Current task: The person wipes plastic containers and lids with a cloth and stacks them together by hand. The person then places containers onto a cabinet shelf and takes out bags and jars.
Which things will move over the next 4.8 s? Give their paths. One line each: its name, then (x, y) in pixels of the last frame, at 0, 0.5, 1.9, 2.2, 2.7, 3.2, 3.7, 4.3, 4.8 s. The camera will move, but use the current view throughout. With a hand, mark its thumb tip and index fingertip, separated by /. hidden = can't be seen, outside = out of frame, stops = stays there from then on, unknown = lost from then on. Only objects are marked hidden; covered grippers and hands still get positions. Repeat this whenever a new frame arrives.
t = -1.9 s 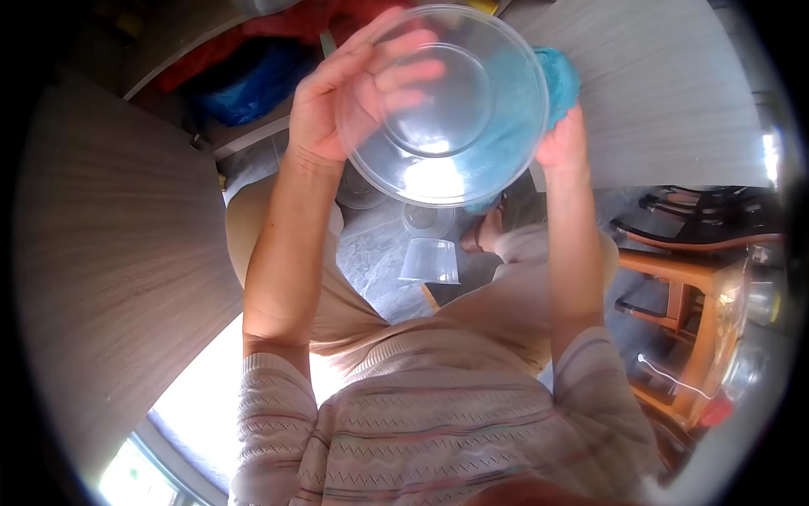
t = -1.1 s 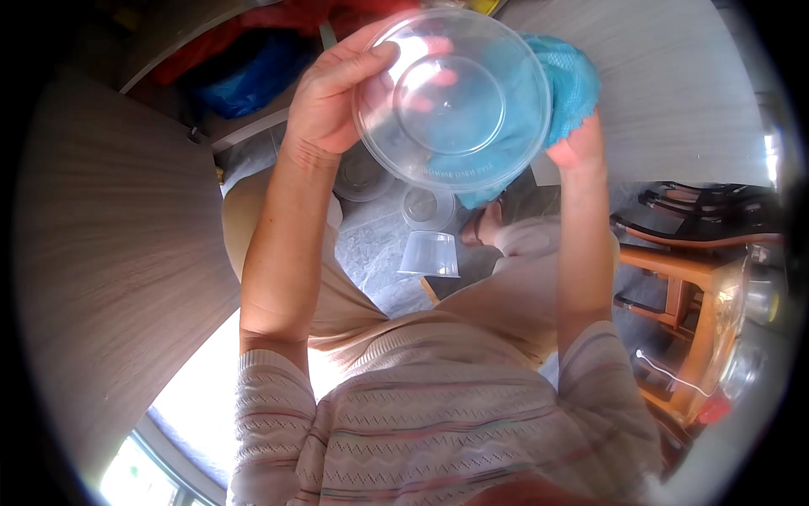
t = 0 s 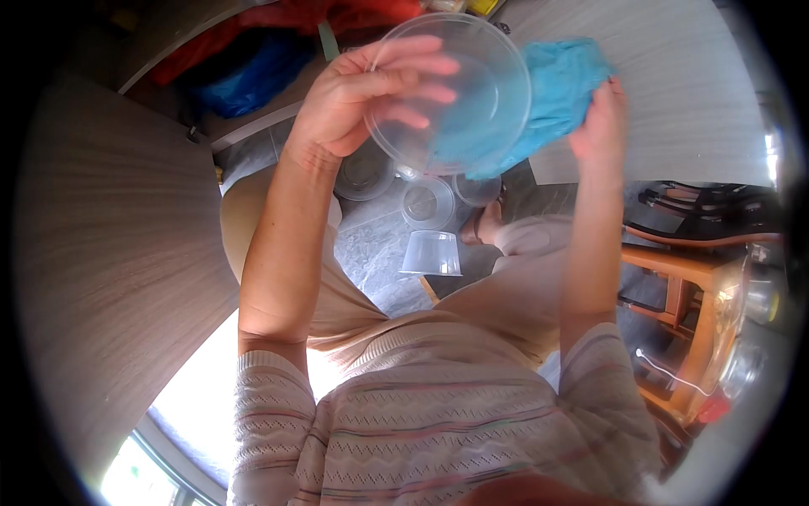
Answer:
clear round plastic lid: (447, 95) (446, 92) (429, 79) (433, 83) (453, 111) (452, 145) (442, 154) (434, 137) (432, 140)
turquoise cloth: (531, 104) (545, 146) (454, 108) (458, 107) (555, 99) (496, 120) (487, 116) (511, 137) (504, 131)
left hand: (412, 73)/(436, 44) (411, 77)/(433, 51) (426, 103)/(448, 50) (428, 111)/(451, 52) (409, 111)/(457, 57) (439, 118)/(436, 100) (444, 125)/(442, 108) (436, 98)/(430, 87) (437, 102)/(434, 90)
right hand: (592, 69)/(574, 53) (608, 127)/(585, 105) (424, 104)/(424, 79) (426, 106)/(430, 79) (557, 88)/(527, 72) (486, 119)/(469, 90) (468, 141)/(457, 123) (492, 145)/(493, 132) (483, 152)/(488, 139)

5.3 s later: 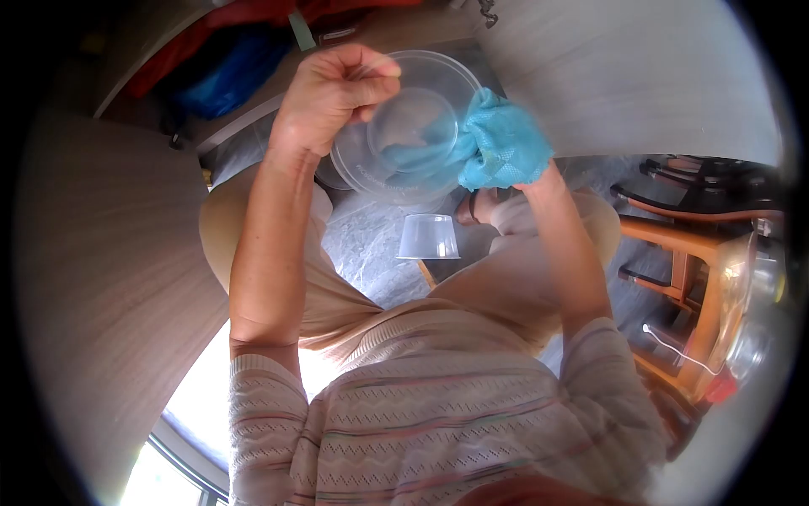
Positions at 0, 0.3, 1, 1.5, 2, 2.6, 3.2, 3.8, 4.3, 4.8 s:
clear round plastic lid: (408, 126) (410, 163) (407, 171) (421, 180) (409, 173) (417, 166) (424, 168) (436, 169) (414, 171) (408, 89)
turquoise cloth: (493, 143) (495, 155) (489, 162) (491, 160) (489, 184) (497, 181) (502, 182) (526, 178) (498, 164) (512, 181)
left hand: (398, 85)/(395, 75) (420, 122)/(415, 102) (428, 121)/(422, 126) (434, 146)/(436, 139) (429, 137)/(430, 139) (435, 120)/(429, 124) (445, 122)/(438, 127) (451, 131)/(454, 110) (443, 123)/(438, 123) (357, 26)/(368, 33)
right hand: (468, 160)/(468, 147) (476, 182)/(473, 161) (462, 187)/(465, 166) (456, 172)/(447, 153) (457, 192)/(453, 184) (468, 184)/(471, 183) (466, 193)/(474, 186) (494, 192)/(491, 179) (456, 176)/(454, 156) (523, 199)/(507, 191)

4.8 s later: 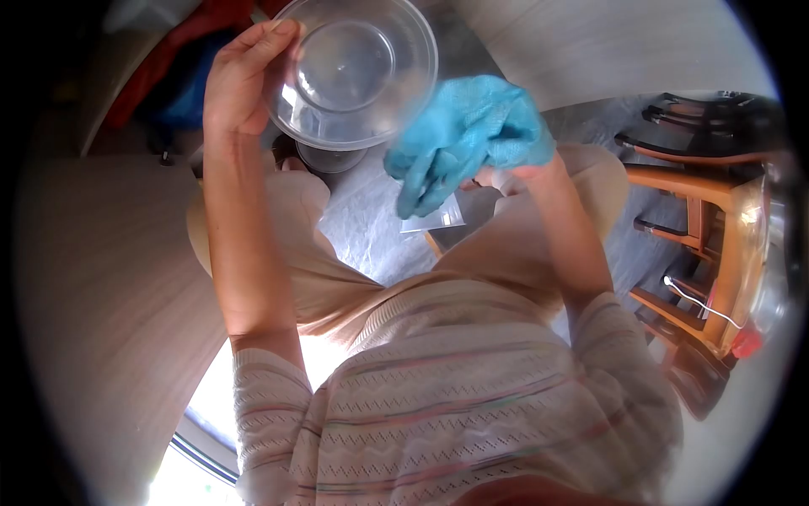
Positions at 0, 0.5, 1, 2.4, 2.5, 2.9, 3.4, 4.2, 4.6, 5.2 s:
clear round plastic lid: (349, 67) (359, 55) (380, 59) (398, 41) (393, 37) (407, 44) (416, 73) (402, 58) (407, 65) (416, 59)
turquoise cloth: (468, 134) (464, 105) (469, 84) (403, 110) (416, 114) (442, 98) (564, 120) (717, 31) (712, 85) (712, 85)
left hand: (285, 24)/(299, 26) (286, 30)/(301, 29) (312, 24)/(323, 28) (322, 0)/(316, 11) (328, 1)/(323, 9) (332, 15)/(340, 26) (405, 36)/(398, 40) (392, 16)/(383, 24) (396, 19)/(392, 32) (399, 29)/(394, 32)
right hand: (484, 152)/(463, 146) (448, 89)/(441, 70) (447, 81)/(442, 58) (355, 80)/(358, 63) (366, 77)/(369, 61) (424, 111)/(420, 116) (574, 141)/(579, 140) (738, 153)/(737, 152) (751, 117)/(748, 116) (592, 137)/(594, 139)

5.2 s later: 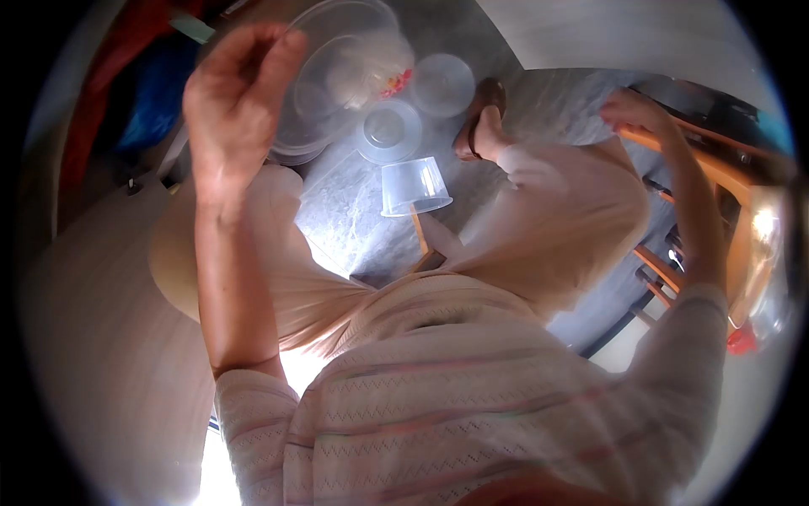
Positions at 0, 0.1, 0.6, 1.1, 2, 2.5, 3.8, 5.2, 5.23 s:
clear round plastic lid: (331, 76) (334, 70) (321, 61) (297, 80) (240, 112) (218, 131) (287, 163) (99, 176) (99, 182)
clear round plastic tub: (442, 85) (442, 85) (451, 73) (477, 37) hidden hidden hidden hidden hidden
small clear plastic bowl: (388, 132) (388, 132) (388, 132) (388, 132) (384, 130) (383, 120) (403, 97) (365, 136) (365, 136)
left hand: (292, 40)/(291, 41) (300, 44)/(296, 40) (294, 48)/(290, 34) (247, 63)/(250, 52) (188, 105)/(193, 78) (166, 103)/(179, 92) (269, 90)/(271, 81) (54, 146)/(58, 141) (56, 149)/(59, 144)
right hand: (601, 116)/(604, 114) (541, 92)/(544, 92) (483, 77)/(478, 78) (528, 51)/(520, 47) (411, 129)/(423, 130) (413, 126)/(417, 131) (439, 107)/(438, 112) (403, 128)/(414, 137) (405, 123)/(416, 131)

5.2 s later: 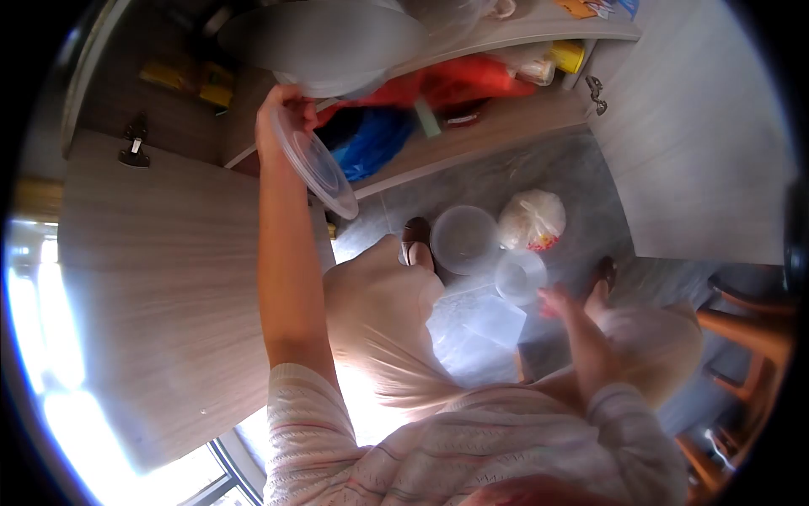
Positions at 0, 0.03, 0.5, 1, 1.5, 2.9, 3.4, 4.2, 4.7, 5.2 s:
clear round plastic lid: (315, 162) (314, 167) (441, 448) (446, 433) (439, 409) (416, 288) (403, 333) (506, 347) (501, 306) (480, 312)
clear tapered plastic container: (496, 321) (496, 321) (496, 321) (496, 321) (496, 321) (496, 321) (496, 321) (550, 292) (562, 305) (553, 300)
stack of translucent containers with lids: (341, 51) (344, 52) (555, 386) (542, 424) (587, 391) (674, 281) (658, 290) (658, 292) (659, 313) (663, 322)
left hand: (294, 86)/(298, 87) (296, 91)/(300, 92) (525, 397)/(516, 392) (552, 397)/(536, 379) (542, 371)/(516, 368) (437, 250)/(438, 244) (436, 342)/(439, 341) (528, 320)/(530, 318) (541, 271)/(537, 266) (519, 280)/(510, 273)
right hand: (540, 289)/(544, 299) (544, 285)/(548, 294) (590, 324)/(577, 312) (591, 384)/(584, 362) (652, 344)/(643, 331) (712, 264)/(708, 252) (694, 260)/(695, 241) (693, 258)/(698, 243) (720, 258)/(709, 252) (723, 263)/(714, 254)

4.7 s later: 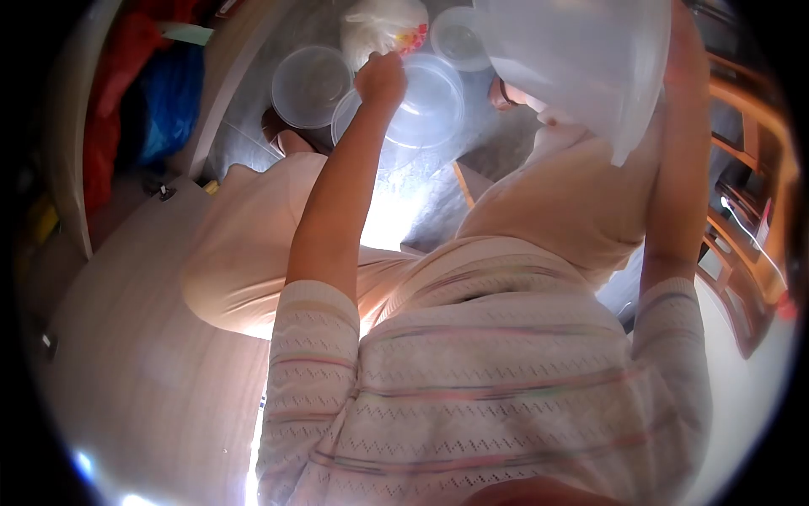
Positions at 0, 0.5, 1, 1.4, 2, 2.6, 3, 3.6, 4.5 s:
clear round plastic lid: (375, 129) (366, 144) (380, 152) (357, 191) (353, 210) (366, 221) (345, 198) (326, 182) (342, 259)
clear tapered plastic container: (423, 100) (422, 96) (432, 88) (415, 55) (363, 88) (393, 96) hidden hidden (404, 273)
stack of translucent containers with lids: (579, 63) (586, 75) (574, 62) (545, 25) (430, 49) (450, 55) (443, 59) (444, 52) (465, 232)
left hand: (398, 69)/(393, 66) (387, 89)/(376, 86) (385, 100)/(383, 97) (366, 75)/(345, 39) (333, 90)/(324, 42) (357, 94)/(350, 42) (269, 44)/outside (313, 46)/(318, 6) (428, 161)/(440, 169)
right hand: outside outside outside outside outside outside outside outside (499, 164)/(478, 134)

